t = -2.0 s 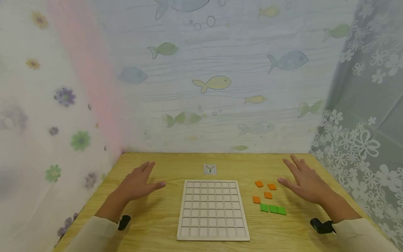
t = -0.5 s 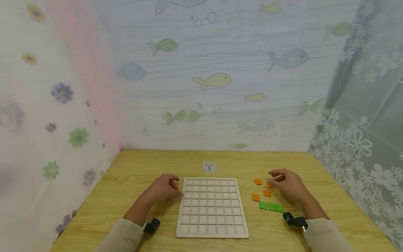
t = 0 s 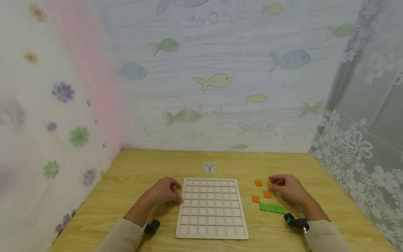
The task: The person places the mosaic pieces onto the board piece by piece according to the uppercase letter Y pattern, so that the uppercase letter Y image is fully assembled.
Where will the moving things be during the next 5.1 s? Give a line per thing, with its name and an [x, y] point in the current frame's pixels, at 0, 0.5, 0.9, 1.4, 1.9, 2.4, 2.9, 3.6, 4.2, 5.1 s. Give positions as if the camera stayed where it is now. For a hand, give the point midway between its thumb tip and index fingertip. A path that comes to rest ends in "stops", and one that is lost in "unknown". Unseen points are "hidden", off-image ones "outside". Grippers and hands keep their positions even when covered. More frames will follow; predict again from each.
orange square mosaic tile: [270, 185] [271, 186] [271, 186] [270, 185] [271, 185] [269, 181] [261, 176] [252, 172] [245, 174] [236, 179]
right hand: [266, 183] [268, 184] [268, 184] [268, 184] [267, 185] [266, 179] [261, 175] [252, 171] [244, 172] [235, 178]

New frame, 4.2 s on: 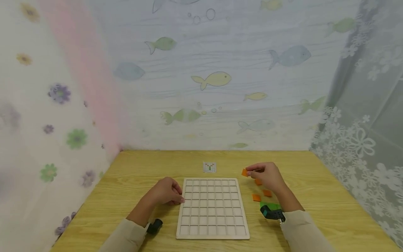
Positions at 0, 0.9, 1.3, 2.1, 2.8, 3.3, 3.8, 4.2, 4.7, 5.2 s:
orange square mosaic tile: [245, 173] [236, 178] [232, 181] [227, 186] [226, 187] stops
right hand: [245, 171] [235, 177] [231, 180] [226, 184] [224, 184] stops

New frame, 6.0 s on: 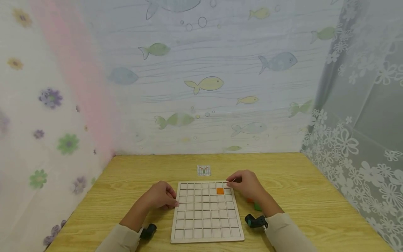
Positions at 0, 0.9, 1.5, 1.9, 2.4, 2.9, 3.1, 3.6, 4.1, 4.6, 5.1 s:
right hand: [225, 183] [237, 178] [242, 177] [243, 177] stops

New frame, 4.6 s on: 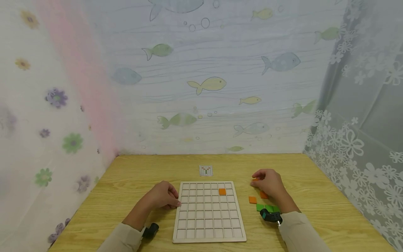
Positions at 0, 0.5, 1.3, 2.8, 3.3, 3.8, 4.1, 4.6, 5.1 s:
orange square mosaic tile: [255, 181] [251, 179] [249, 180] [234, 184] [231, 185] [227, 186] [224, 189] [221, 192] [219, 195]
right hand: [249, 180] [248, 179] [245, 176] [234, 181] [230, 182] [226, 185] [223, 186] [220, 189] [217, 191]

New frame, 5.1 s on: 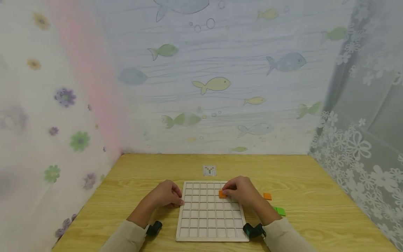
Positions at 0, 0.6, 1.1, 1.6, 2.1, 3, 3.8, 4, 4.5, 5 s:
right hand: [220, 191] [218, 192] [217, 194] [216, 195] [216, 196] [219, 193] [231, 187] [235, 187] [244, 186] [248, 195]

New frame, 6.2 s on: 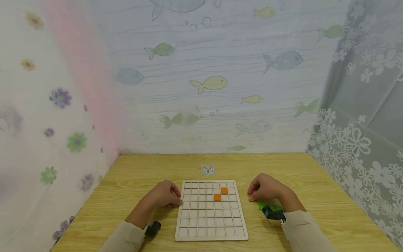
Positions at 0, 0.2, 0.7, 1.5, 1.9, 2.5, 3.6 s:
orange square mosaic tile: [253, 199] [252, 199] [247, 197] [237, 191] [225, 188] [214, 187] [199, 187]
right hand: [247, 197] [246, 198] [242, 196] [233, 188] [223, 186] [212, 184] [199, 185]

